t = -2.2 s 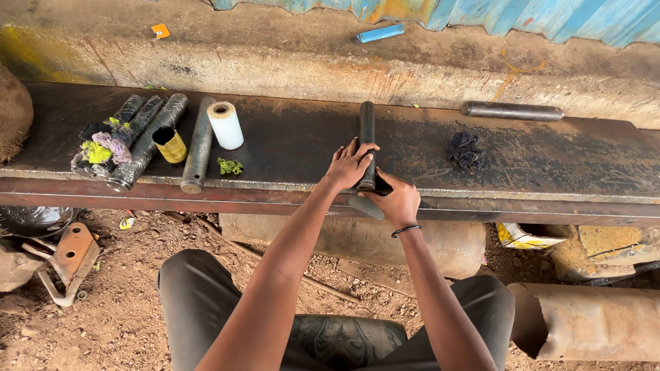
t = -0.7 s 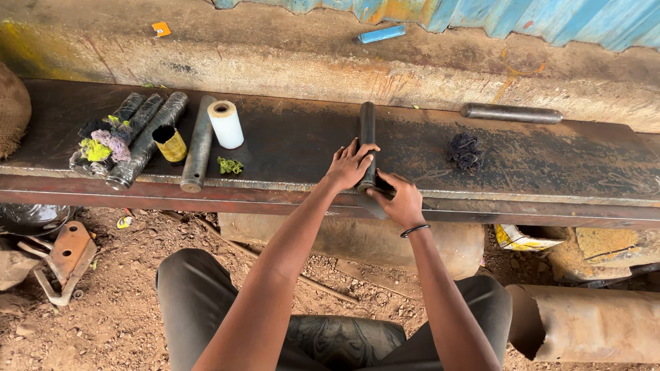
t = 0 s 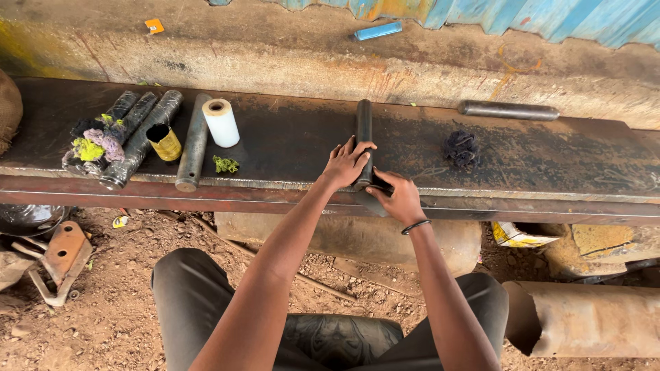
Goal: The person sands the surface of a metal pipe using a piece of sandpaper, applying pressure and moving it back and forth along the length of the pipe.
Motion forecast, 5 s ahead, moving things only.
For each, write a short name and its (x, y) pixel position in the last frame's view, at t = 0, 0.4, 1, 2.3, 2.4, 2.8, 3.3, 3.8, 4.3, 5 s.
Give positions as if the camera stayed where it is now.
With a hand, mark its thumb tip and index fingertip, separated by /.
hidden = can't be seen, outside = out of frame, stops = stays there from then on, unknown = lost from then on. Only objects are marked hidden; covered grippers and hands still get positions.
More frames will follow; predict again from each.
grey sandpaper piece: (373, 198) (362, 197) (359, 199) (371, 197) (373, 199) (361, 201) (368, 199) (358, 201) (373, 197) (363, 198)
right hand: (366, 191)/(374, 169) (354, 187)/(370, 170) (352, 188)/(375, 176) (361, 188)/(374, 177) (363, 191)/(373, 175) (353, 191)/(378, 181) (360, 188)/(374, 182) (349, 191)/(376, 179) (368, 188)/(378, 171) (364, 184)/(378, 175)

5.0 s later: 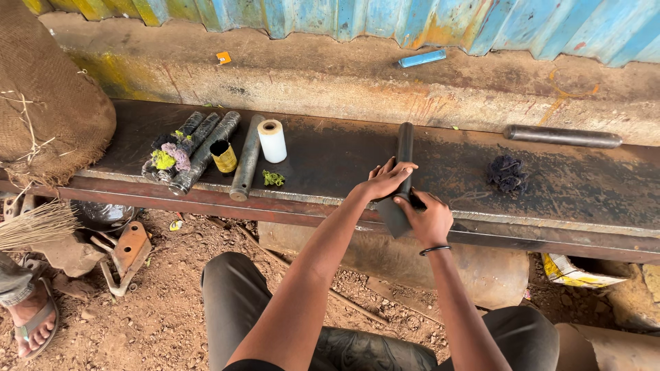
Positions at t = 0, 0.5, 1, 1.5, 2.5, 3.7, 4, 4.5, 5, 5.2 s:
right hand: (396, 200)/(411, 192) (394, 208)/(411, 191) (395, 207)/(408, 191) (385, 206)/(411, 202) (391, 202)/(406, 195) (398, 205)/(409, 191) (393, 211)/(407, 196) (396, 206)/(408, 192) (387, 205)/(406, 200) (395, 206)/(408, 192)

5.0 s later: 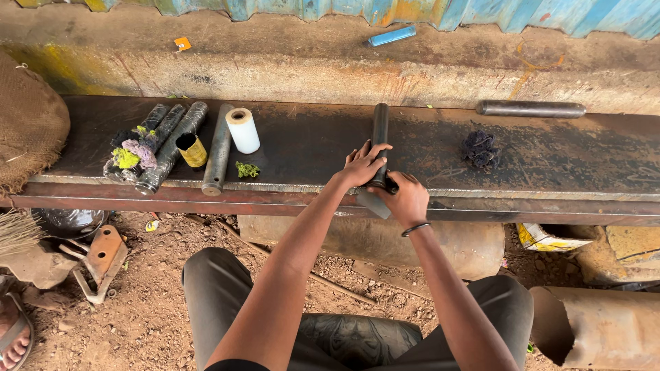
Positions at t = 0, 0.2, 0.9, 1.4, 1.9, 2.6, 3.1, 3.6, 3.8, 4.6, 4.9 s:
grey sandpaper piece: (374, 201) (385, 200) (428, 182) (434, 178) (434, 178) (429, 175) (426, 173) (384, 200) (385, 202) stops
dark cotton waste rag: (480, 149) (480, 149) (480, 149) (473, 158) (375, 199) (413, 165) (473, 114) stops
right hand: (369, 190)/(388, 184) (377, 190)/(389, 176) (434, 160)/(443, 167) (469, 167)/(470, 157) (373, 206)/(379, 202) (424, 170)/(421, 172) (420, 184)/(438, 166) (376, 192)/(395, 194) (374, 193)/(396, 170) (375, 195)/(392, 163) (374, 194)/(393, 162)

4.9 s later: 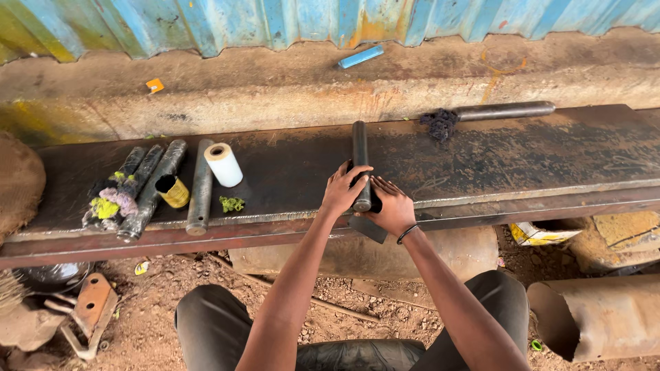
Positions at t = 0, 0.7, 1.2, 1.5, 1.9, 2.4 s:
left hand: (365, 179)/(369, 167) (364, 178)/(368, 167) (358, 180)/(372, 178) (364, 216)/(372, 185) (361, 207)/(370, 184) (355, 184)/(356, 172)

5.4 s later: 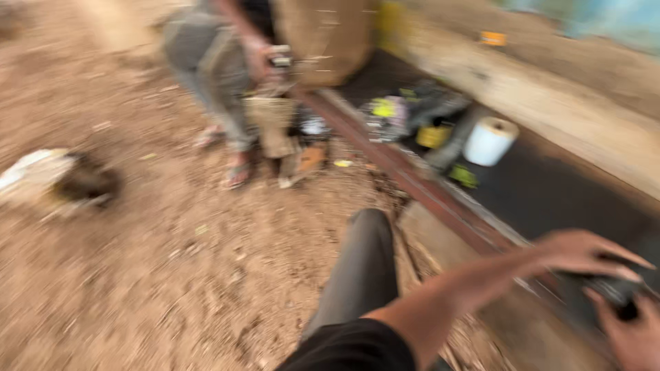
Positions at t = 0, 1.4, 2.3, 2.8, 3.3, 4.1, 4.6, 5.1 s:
dark steel pipe: (617, 280) outside outside outside outside stops
left hand: (635, 281)/(648, 268) (648, 315)/outside (647, 314)/outside (645, 313)/(659, 299) (643, 311)/(657, 296) (638, 306)/(652, 291) (641, 308)/(655, 293) (641, 310)/(657, 295)

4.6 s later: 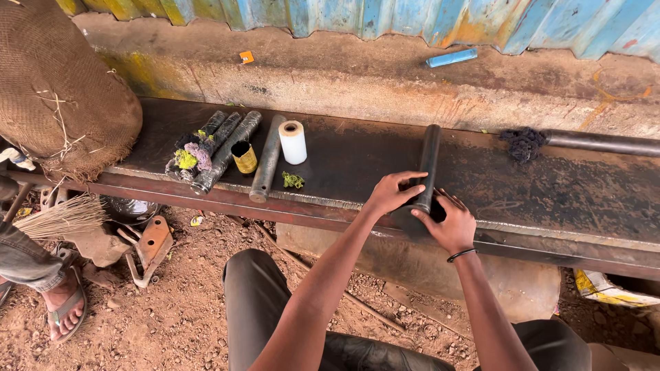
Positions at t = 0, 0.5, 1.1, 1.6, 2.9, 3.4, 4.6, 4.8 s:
grey sandpaper piece: (417, 222) (417, 224) (425, 224) (415, 223) (430, 238) (431, 234) (428, 214) (441, 217)
right hand: (413, 213)/(434, 194) (412, 216)/(434, 194) (421, 215)/(435, 194) (416, 211)/(434, 196) (430, 227)/(432, 219) (428, 220)/(435, 216) (426, 198)/(434, 203) (437, 200)/(440, 202)

